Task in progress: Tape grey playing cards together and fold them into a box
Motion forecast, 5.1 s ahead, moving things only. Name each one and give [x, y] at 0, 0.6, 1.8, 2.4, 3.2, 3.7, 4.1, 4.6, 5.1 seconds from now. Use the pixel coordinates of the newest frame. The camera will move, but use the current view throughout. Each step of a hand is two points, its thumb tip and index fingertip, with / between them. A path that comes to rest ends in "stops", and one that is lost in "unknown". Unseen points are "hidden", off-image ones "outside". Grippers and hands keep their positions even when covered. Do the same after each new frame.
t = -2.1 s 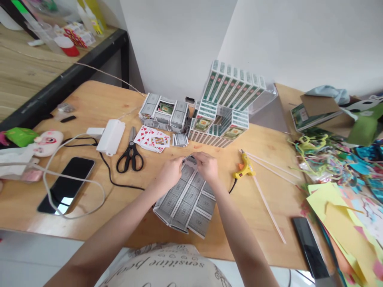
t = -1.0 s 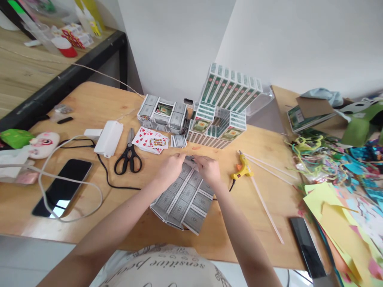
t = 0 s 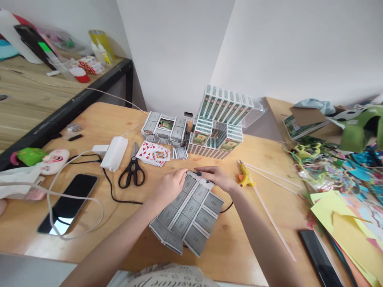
taped grey playing card box panel: [187, 213] [187, 214] [187, 216] [186, 216] [186, 205] [187, 205] [186, 205] stops
left hand: [184, 175]/[188, 170] [181, 178]/[191, 172] [183, 177]/[191, 173] [182, 178]/[190, 172] [194, 219]/[193, 186] [194, 219]/[194, 186] [194, 217]/[193, 188] [181, 167]/[185, 164] [181, 168]/[189, 164]

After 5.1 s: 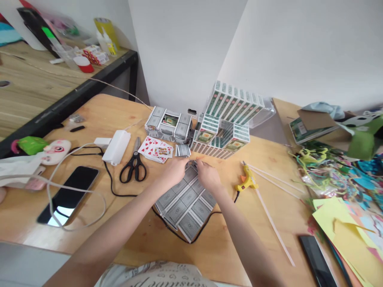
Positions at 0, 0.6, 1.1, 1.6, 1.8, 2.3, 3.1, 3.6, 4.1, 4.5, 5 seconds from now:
taped grey playing card box panel: [186, 201] [192, 193] [192, 196] [186, 219] [186, 220] [200, 178] [196, 191] [195, 190] [198, 188] [199, 186] [189, 199]
left hand: [184, 166]/[192, 162] [193, 165]/[199, 158] [192, 182]/[197, 164] [191, 180]/[194, 174] [194, 175]/[194, 174] [201, 183]/[207, 159] [185, 190]/[195, 175] [185, 186]/[195, 172] [189, 183]/[194, 164] [193, 182]/[197, 159] [190, 168]/[197, 160]
right hand: [200, 168]/[196, 167] [206, 169]/[200, 159] [203, 191]/[201, 166] [200, 186]/[193, 176] [200, 179]/[193, 177] [213, 191]/[213, 164] [191, 208]/[198, 187] [191, 205]/[197, 184] [193, 199]/[198, 177] [197, 193]/[199, 174] [203, 170]/[197, 163]

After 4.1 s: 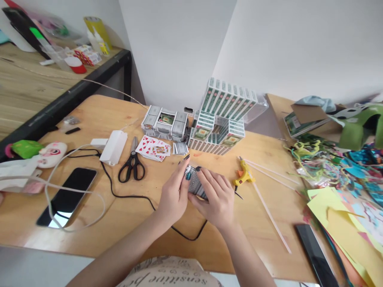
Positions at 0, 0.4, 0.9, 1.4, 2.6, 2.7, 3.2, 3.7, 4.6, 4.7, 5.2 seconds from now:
taped grey playing card box panel: [195, 183] [197, 181] [188, 194] [186, 196] [185, 190] stops
left hand: [186, 179]/[191, 160] [190, 177]/[194, 155] [188, 164]/[194, 156] [188, 162]/[190, 165] [196, 198]/[195, 177] [196, 200]/[195, 177] [197, 200]/[197, 177] [199, 200]/[197, 176] [188, 159]/[191, 161] [188, 159]/[192, 162] [187, 162]/[194, 157]
right hand: [191, 194]/[195, 172] [194, 188]/[196, 169] [200, 166]/[195, 159] [197, 167]/[196, 164] [202, 168]/[203, 167] [202, 168]/[203, 167] [200, 172]/[201, 166] [208, 177]/[208, 176] [201, 168]/[200, 167] [201, 168]/[200, 166] [199, 168]/[196, 159]

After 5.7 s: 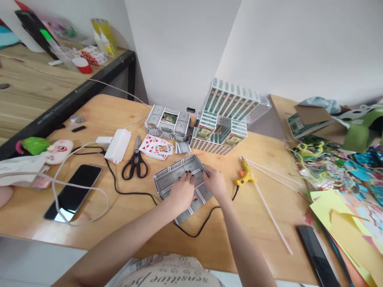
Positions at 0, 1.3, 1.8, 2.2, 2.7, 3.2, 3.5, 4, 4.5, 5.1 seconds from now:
taped grey playing card box panel: [183, 187] [194, 182] [194, 182] [194, 182] [194, 182] [195, 183] [193, 185] [196, 193] [198, 193] [200, 193]
single face playing card: [163, 148] [163, 148] [163, 148] [164, 149] [180, 148] [220, 161] [217, 163] [224, 155] [216, 158] [211, 159]
left hand: [194, 197]/[194, 178] [163, 165]/[164, 163] [159, 157]/[163, 152] [158, 160]/[166, 156] [169, 155]/[176, 153] [195, 159]/[200, 149] [194, 157]/[197, 155] [197, 159]/[206, 157] [198, 161]/[208, 158] [205, 161]/[211, 160]
right hand: [205, 171]/[200, 166] [217, 167]/[219, 162] [221, 173]/[220, 172] [222, 174]/[221, 172] [224, 162]/[219, 160] [221, 162]/[222, 162] [221, 165]/[220, 161] [237, 159]/[233, 157] [233, 159]/[221, 160] [234, 165]/[222, 167]

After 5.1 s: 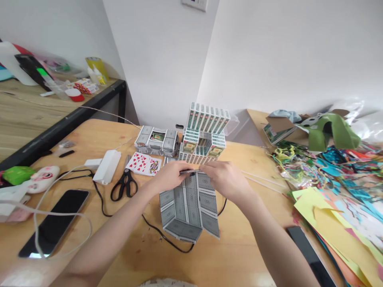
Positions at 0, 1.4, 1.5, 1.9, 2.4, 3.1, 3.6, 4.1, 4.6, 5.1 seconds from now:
taped grey playing card box panel: [189, 205] [189, 204] [189, 204] [189, 208] [188, 207] [179, 189] [182, 192] [186, 194] [188, 193] [192, 199]
single face playing card: [194, 171] [193, 168] [193, 168] [188, 168] [190, 170] [199, 167] [192, 168] [197, 163] [200, 169] [202, 169]
left hand: [191, 173]/[196, 172] [187, 172]/[190, 169] [187, 172]/[190, 169] [186, 175]/[189, 173] [185, 174]/[190, 172] [188, 171]/[191, 168] [185, 171]/[188, 170] [185, 168]/[185, 152] [187, 163]/[191, 159] [189, 164]/[191, 162]
right hand: [213, 173]/[204, 176] [204, 163]/[193, 166] [203, 163]/[192, 166] [199, 167]/[188, 170] [198, 169]/[190, 171] [195, 180]/[196, 160] [198, 175]/[191, 166] [199, 169]/[197, 158] [202, 169]/[198, 167] [204, 168]/[202, 168]

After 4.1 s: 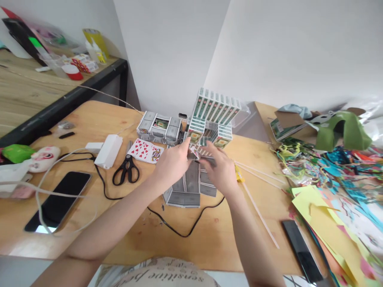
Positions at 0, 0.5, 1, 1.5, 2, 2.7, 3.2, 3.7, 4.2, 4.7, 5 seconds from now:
taped grey playing card box panel: [189, 183] [191, 182] [194, 188] [193, 192] [181, 183] [182, 185] stops
single face playing card: [202, 153] [204, 160] [206, 159] [204, 160] [195, 168] stops
left hand: [189, 158]/[190, 141] [192, 153]/[196, 149] [193, 154]/[195, 152] [188, 157]/[192, 155] [184, 188]/[187, 168] [178, 204]/[185, 174] [180, 205]/[185, 175] [182, 204]/[186, 175] [184, 203]/[185, 175] [188, 204]/[186, 176] unknown
right hand: [204, 160]/[202, 148] [206, 160]/[202, 158] [209, 159]/[206, 159] [206, 160]/[204, 158] [194, 171]/[194, 172] [196, 176]/[196, 174] [198, 177]/[197, 174] [193, 182]/[203, 168] [193, 182]/[201, 167] [192, 175]/[201, 163] [192, 175]/[200, 163]

